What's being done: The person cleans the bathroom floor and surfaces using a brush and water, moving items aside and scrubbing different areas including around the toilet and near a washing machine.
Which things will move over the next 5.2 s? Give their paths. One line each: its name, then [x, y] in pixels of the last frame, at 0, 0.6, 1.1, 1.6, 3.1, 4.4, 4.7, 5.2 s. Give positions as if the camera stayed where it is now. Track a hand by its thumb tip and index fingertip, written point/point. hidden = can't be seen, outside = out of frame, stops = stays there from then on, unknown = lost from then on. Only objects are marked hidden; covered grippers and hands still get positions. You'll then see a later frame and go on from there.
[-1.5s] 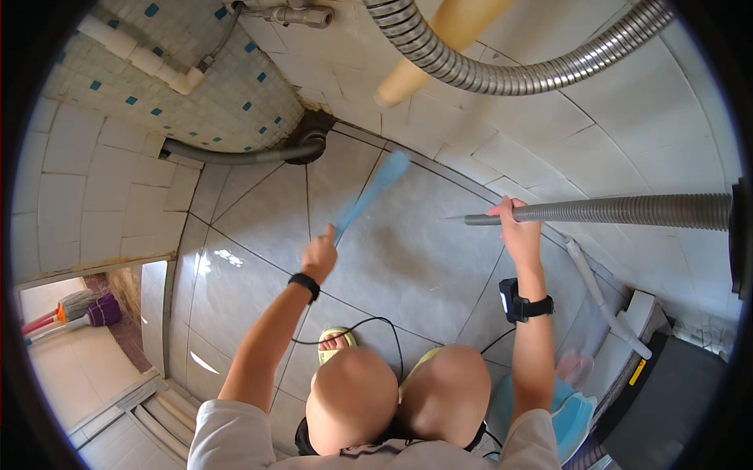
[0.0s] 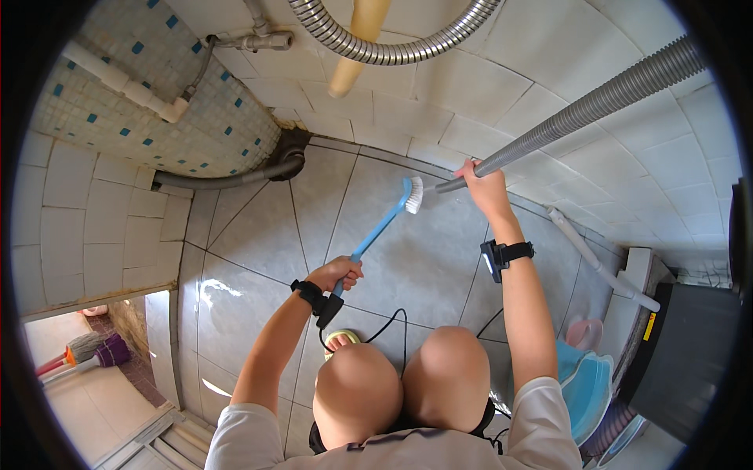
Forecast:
light blue long-handled scrub brush: [385, 223] [362, 191] [387, 215] [396, 223] [393, 218] [385, 209] [312, 190] [228, 256]
gray corrugated hose: [565, 122] [570, 138] [564, 141] [576, 138] [601, 140] [616, 121] hidden hidden
left hand: [362, 272]/[355, 264] [346, 227]/[334, 232] [354, 247]/[342, 243] [356, 258]/[350, 253] [353, 255]/[351, 250] [348, 242]/[346, 239] [312, 224]/[311, 229] [270, 273]/[262, 295]
right hand: [465, 161]/[464, 171] [474, 168]/[474, 179] [478, 167]/[475, 179] [483, 170]/[478, 181] [479, 184]/[476, 191] [469, 183]/[470, 188] [544, 200]/[545, 177] unknown

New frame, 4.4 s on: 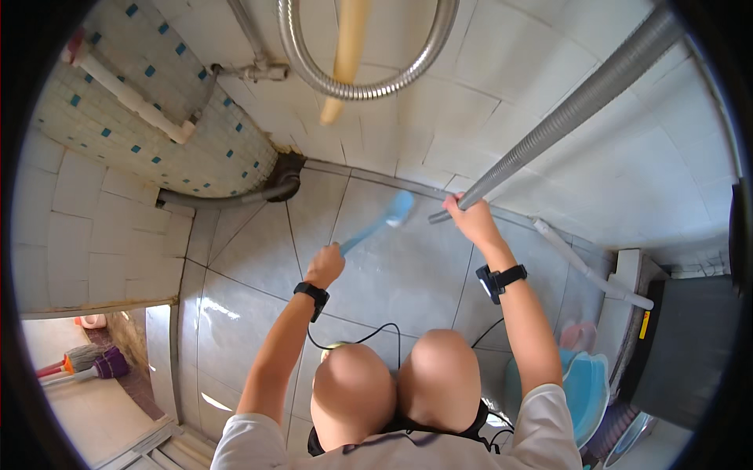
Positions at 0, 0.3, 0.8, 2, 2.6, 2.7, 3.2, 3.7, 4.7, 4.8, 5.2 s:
light blue long-handled scrub brush: [373, 227] [305, 212] [237, 266] hidden hidden hidden hidden hidden hidden hidden hidden
left hand: [339, 259]/[337, 257] [305, 243]/[304, 247] [267, 280]/[259, 300] unknown
right hand: [447, 198]/[450, 202] [510, 206]/[512, 185] unknown

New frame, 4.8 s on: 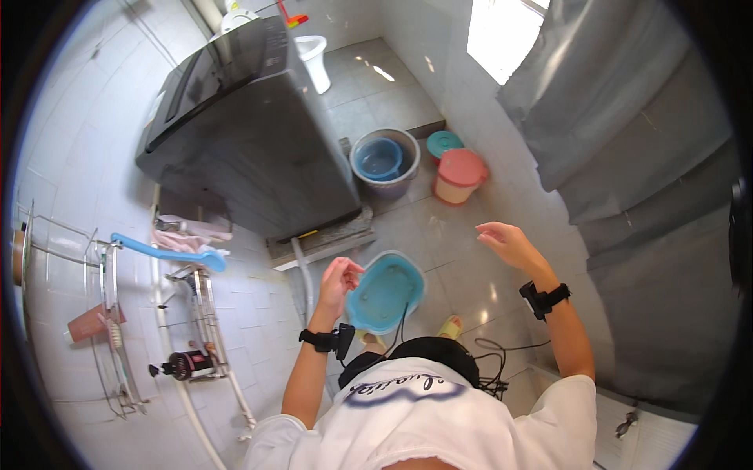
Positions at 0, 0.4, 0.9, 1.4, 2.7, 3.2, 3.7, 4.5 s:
round translucent blue basin: [379, 159] [379, 159] [379, 159] [379, 159] [378, 168] [391, 157] [381, 155] [376, 83]
left hand: [345, 258]/[353, 262] [406, 203]/[412, 206] [301, 91]/[312, 91] [308, 39]/[312, 38] [302, 51]/[280, 36] [301, 53]/[282, 36] [302, 56]/[282, 37] [305, 64]/[285, 48]
right hand: [483, 234]/[480, 225] [568, 251]/[564, 246] [533, 183]/[527, 179] [477, 100]/[472, 100] [398, 162]/[403, 164] [402, 160]/[401, 161] [398, 156]/[400, 157] [387, 79]/[390, 79]

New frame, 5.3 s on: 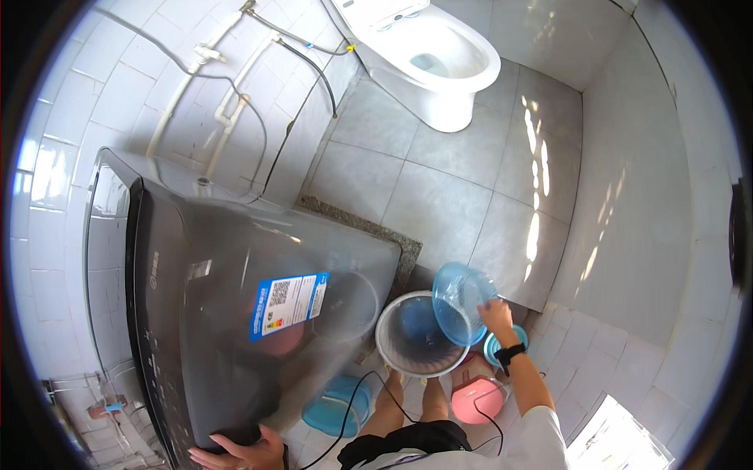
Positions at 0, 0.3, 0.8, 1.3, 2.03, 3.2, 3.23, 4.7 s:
round translucent blue basin: [464, 303] [441, 340] [435, 324] [439, 344] outside [660, 125] [653, 111] [590, 23]
left hand: [258, 425]/[208, 433] [250, 421]/[201, 427] [250, 429]/[201, 435] [248, 416]/[197, 420] [280, 416]/[231, 406] [158, 290]/[128, 278] [158, 299]/[128, 287] [505, 3]/[502, 5]
right hand: [478, 303]/[487, 306] [452, 344]/[456, 342] [433, 340]/[435, 336] [452, 356]/[454, 355] [563, 410]/[563, 410] [649, 205]/[651, 206] [646, 194]/[648, 194] [627, 105]/[626, 105]

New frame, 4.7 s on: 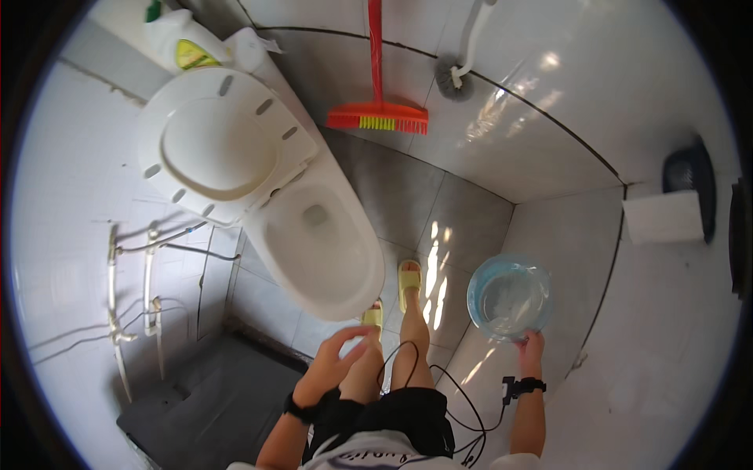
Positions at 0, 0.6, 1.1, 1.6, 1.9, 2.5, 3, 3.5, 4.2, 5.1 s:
round translucent blue basin: [511, 298] [432, 203] [459, 239] [415, 287] [350, 343] [329, 402] [333, 437] [344, 430] [318, 430] [320, 332]
left hand: [362, 345]/[365, 328] [344, 328]/[344, 322] [352, 333]/[354, 324] [342, 353]/[341, 343] [350, 363]/[354, 363] [349, 402]/[352, 395] [347, 436]/[349, 434] [344, 425]/[355, 429] [337, 434]/[334, 433] [350, 362]/[349, 358]
right hand: [524, 330]/[524, 325] [435, 205]/[439, 211] [467, 237]/[470, 239] [422, 289]/[419, 284] [365, 337]/[361, 335] [286, 406]/[281, 397] outside outside outside [350, 335]/[351, 303]

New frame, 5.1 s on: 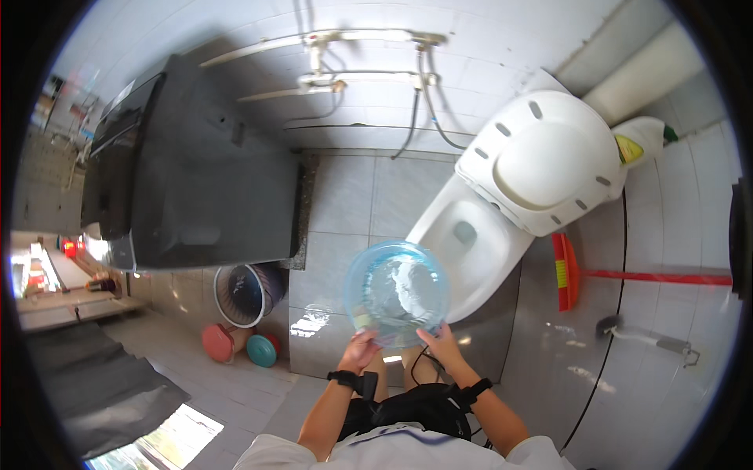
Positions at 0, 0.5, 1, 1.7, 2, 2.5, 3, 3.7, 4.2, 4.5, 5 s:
round translucent blue basin: [397, 293] [498, 317] [507, 335] [490, 299] [519, 331] [470, 329] [351, 314] [303, 306] [304, 301] [287, 305] [236, 302]
left hand: [376, 329]/[377, 325] [445, 315]/[444, 314] [393, 309]/[383, 296] [370, 297]/[366, 305] [395, 295]/[394, 302] [396, 299]/[398, 307] [348, 336]/[344, 323] [319, 328]/[317, 322] [316, 322]/[315, 320] [296, 328]/[297, 324] [234, 307]/[234, 307]
right hand: [420, 328]/[438, 313] [494, 354]/[500, 345] [509, 347]/[507, 347] [495, 310]/[492, 313] [500, 341]/[507, 337] [464, 330]/[476, 329] [368, 319]/[379, 315] [312, 315]/[332, 297] [309, 309]/[331, 295] [320, 310]/[329, 301] [358, 321]/[360, 320]

